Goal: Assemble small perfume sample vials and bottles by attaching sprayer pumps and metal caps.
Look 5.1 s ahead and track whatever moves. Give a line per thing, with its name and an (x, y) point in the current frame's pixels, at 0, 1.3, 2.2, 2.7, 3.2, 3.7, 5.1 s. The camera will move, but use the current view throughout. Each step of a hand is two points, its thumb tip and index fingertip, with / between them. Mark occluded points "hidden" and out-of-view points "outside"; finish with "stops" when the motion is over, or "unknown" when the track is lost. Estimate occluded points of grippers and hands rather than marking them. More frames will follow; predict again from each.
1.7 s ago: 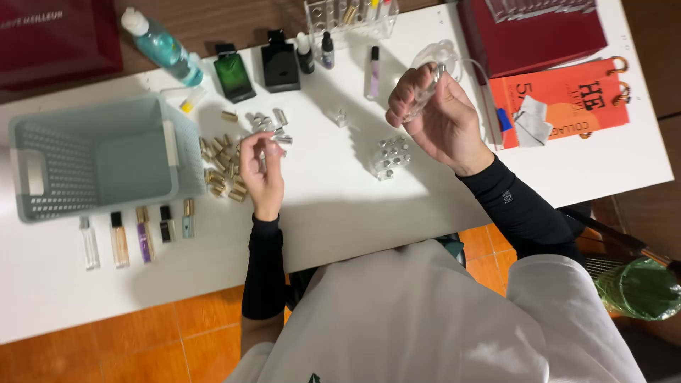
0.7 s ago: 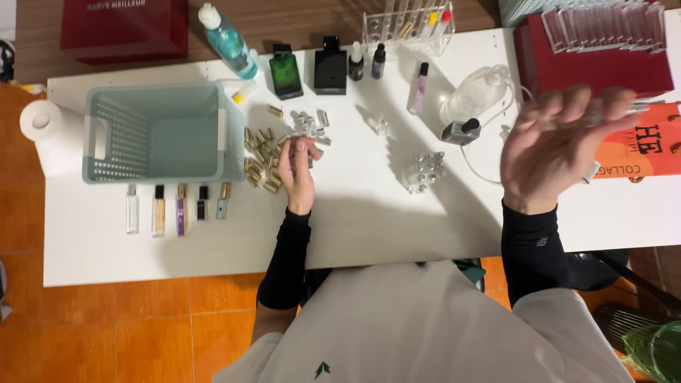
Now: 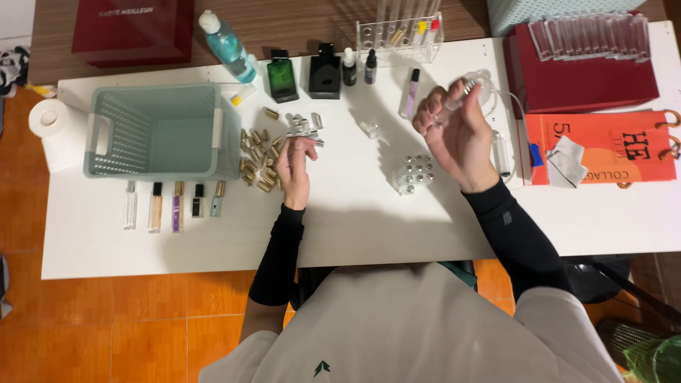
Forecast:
clear glass vial with silver sprayer: (455, 101) (459, 120) (483, 112) (477, 130) (487, 122) (497, 115) (464, 132)
left hand: (299, 142)/(313, 147) (237, 113)/(243, 54) (357, 89)/(333, 113) (240, 8)/(244, 38) (116, 17)/outside (339, 9)/(317, 29) (235, 83)/(256, 80)
right hand: (477, 86)/(454, 98) (465, 100)/(468, 92) (497, 89)/(510, 87) (488, 109)/(504, 105) (504, 97)/(518, 89) (516, 95)/(531, 83) (438, 124)/(450, 112)

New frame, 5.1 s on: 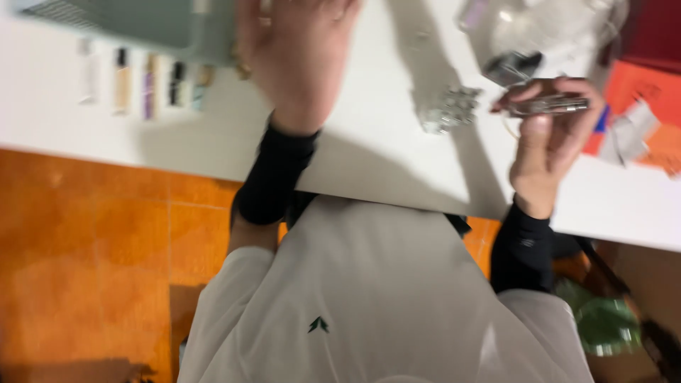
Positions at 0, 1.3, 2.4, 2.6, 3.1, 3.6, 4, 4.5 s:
clear glass vial with silver sprayer: (547, 106) (447, 140) (450, 136) (430, 142) stops
clear glass vial with silver sprayer: (420, 40) (420, 40) (422, 45) (415, 47) (429, 161) (680, 177) (578, 153) outside
left hand: outside (412, 157)/(417, 149) (428, 62)/(428, 26) (424, 61)/(420, 41) (413, 167)/(425, 115) (235, 23)/outside (197, 26)/outside (205, 21)/outside
right hand: (538, 110)/(557, 90) (457, 149)/(469, 139) (457, 146)/(473, 140) (466, 156)/(484, 143) (411, 169)/(426, 141) (630, 178)/(629, 157) (613, 170)/(617, 153) (674, 183)/outside

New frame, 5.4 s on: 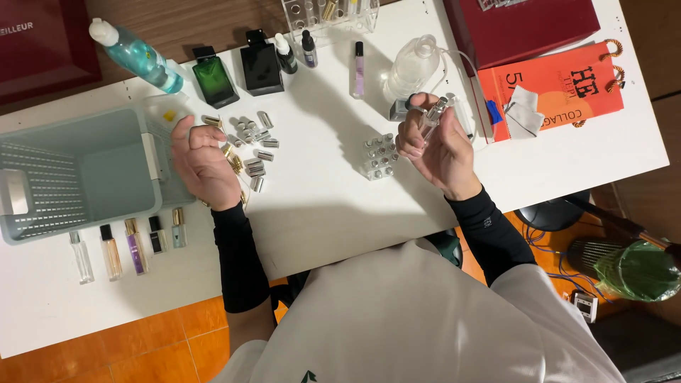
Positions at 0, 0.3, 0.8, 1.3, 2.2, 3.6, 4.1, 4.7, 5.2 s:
clear glass vial with silver sprayer: (432, 117) (417, 123) (419, 117) (398, 125) (386, 130) (385, 143) (393, 130) (385, 139) (381, 135)
left hand: (172, 153)/(192, 119) (171, 153)/(189, 120) (155, 152)/(182, 117) (165, 150)/(155, 80) (249, 58)/(246, 99) (45, 91)/(145, 130) (116, 101)/(200, 135) (103, 115)/(185, 142) (184, 137)/(236, 162)
right hand: (451, 109)/(416, 108) (423, 124)/(419, 117) (431, 112)/(412, 109) (405, 100)/(403, 81) (390, 115)/(403, 93) (380, 127)/(394, 111) (409, 102)/(420, 82) (395, 129)/(411, 104) (389, 143)/(390, 112)

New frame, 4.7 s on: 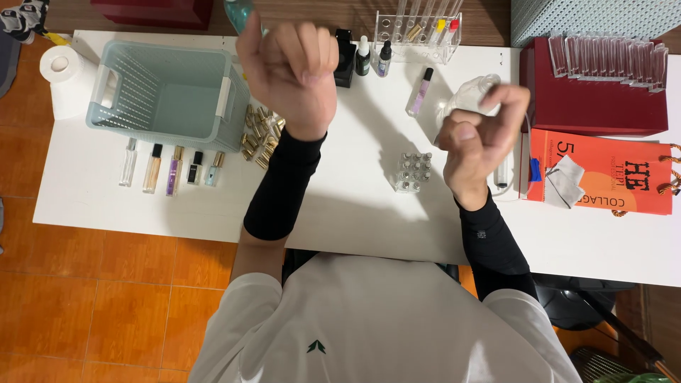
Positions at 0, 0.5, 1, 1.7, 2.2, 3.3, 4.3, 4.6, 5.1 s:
clear glass vial with silver sprayer: (451, 132) (445, 124) (472, 152) (450, 150) (453, 154) (426, 163) (444, 166) stops
silver metal cap: hidden hidden hidden hidden hidden hidden (330, 91) (328, 92) (406, 75)
left hand: (246, 27)/(289, 75) (284, 75)/(312, 115) (280, 99)/(298, 101) (264, 83)/(285, 111) (267, 76)/(290, 103) (243, 85)/(265, 107) (339, 100)/(329, 81) (337, 97)/(331, 83) (402, 89)/(397, 50)
right hand: (464, 125)/(484, 110) (453, 138)/(460, 116) (461, 168)/(472, 156) (441, 172)/(448, 154) (447, 173)/(454, 162) (433, 182)/(440, 170) (454, 182)/(452, 175) (451, 182)/(450, 175) (492, 143)/(498, 138)

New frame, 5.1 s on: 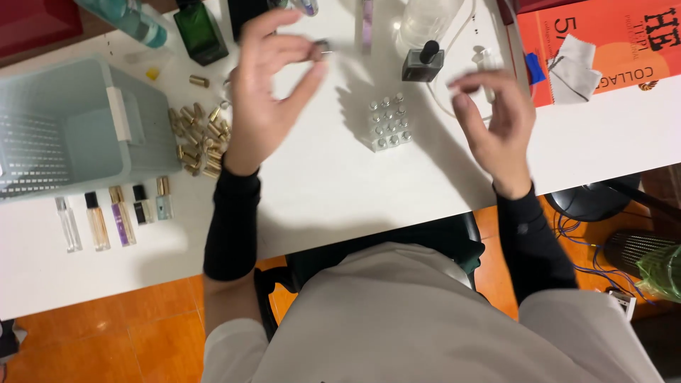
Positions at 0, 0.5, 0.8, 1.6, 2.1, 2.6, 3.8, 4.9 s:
clear glass vial with silver sprayer: (373, 107) (373, 107) (374, 122) (317, 63) (331, 73) (326, 77) (326, 85) (293, 87)
silver metal cap: (320, 49) outside outside outside (337, 29) (312, 37) (314, 48) (291, 81)
left hand: (324, 68)/(294, 22) (363, 119)/(367, 80) (368, 130)/(377, 110) (317, 62)/(311, 48) (335, 90)/(310, 36) (320, 79)/(297, 16) (324, 97)/(323, 78) (300, 95)/(291, 82)
right hand: (457, 96)/(464, 87) outside outside outside (346, 34)/(347, 7) (331, 111)/(303, 20) (334, 110)/(307, 26) (412, 64)/outside

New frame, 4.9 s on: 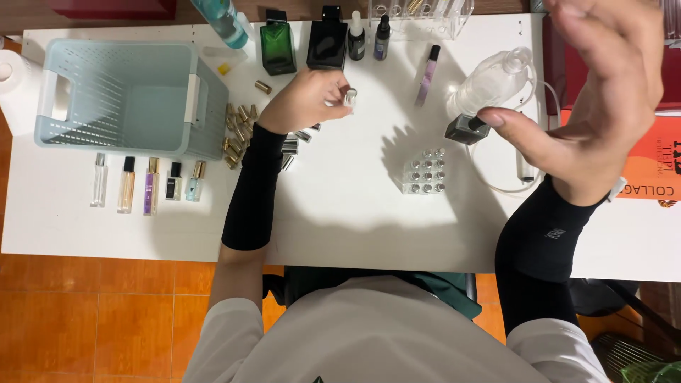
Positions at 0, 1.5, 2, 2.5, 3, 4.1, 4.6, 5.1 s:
clear glass vial with silver sprayer: (427, 155) (427, 155) (427, 155) (427, 155) (428, 159) (403, 110) (402, 119) (407, 122)
silver metal cap: hidden (312, 138) (395, 84) (639, 48) (613, 61) (432, 84) (411, 90) (419, 85)
left hand: (352, 110)/(346, 96) (133, 65)/(132, 59) (327, 104)/(330, 94) (428, 155)/(433, 143) (427, 164)/(433, 154) (415, 127)/(420, 92) (413, 131)/(422, 87) (406, 137)/(415, 111)
right hand: (485, 113)/(563, 21) (331, 134)/(319, 126) (388, 94)/(378, 74) (634, 75)/(666, 47) (596, 81)/(634, 59) (436, 92)/(446, 69) (403, 156)/(411, 61) (406, 143)/(418, 61)

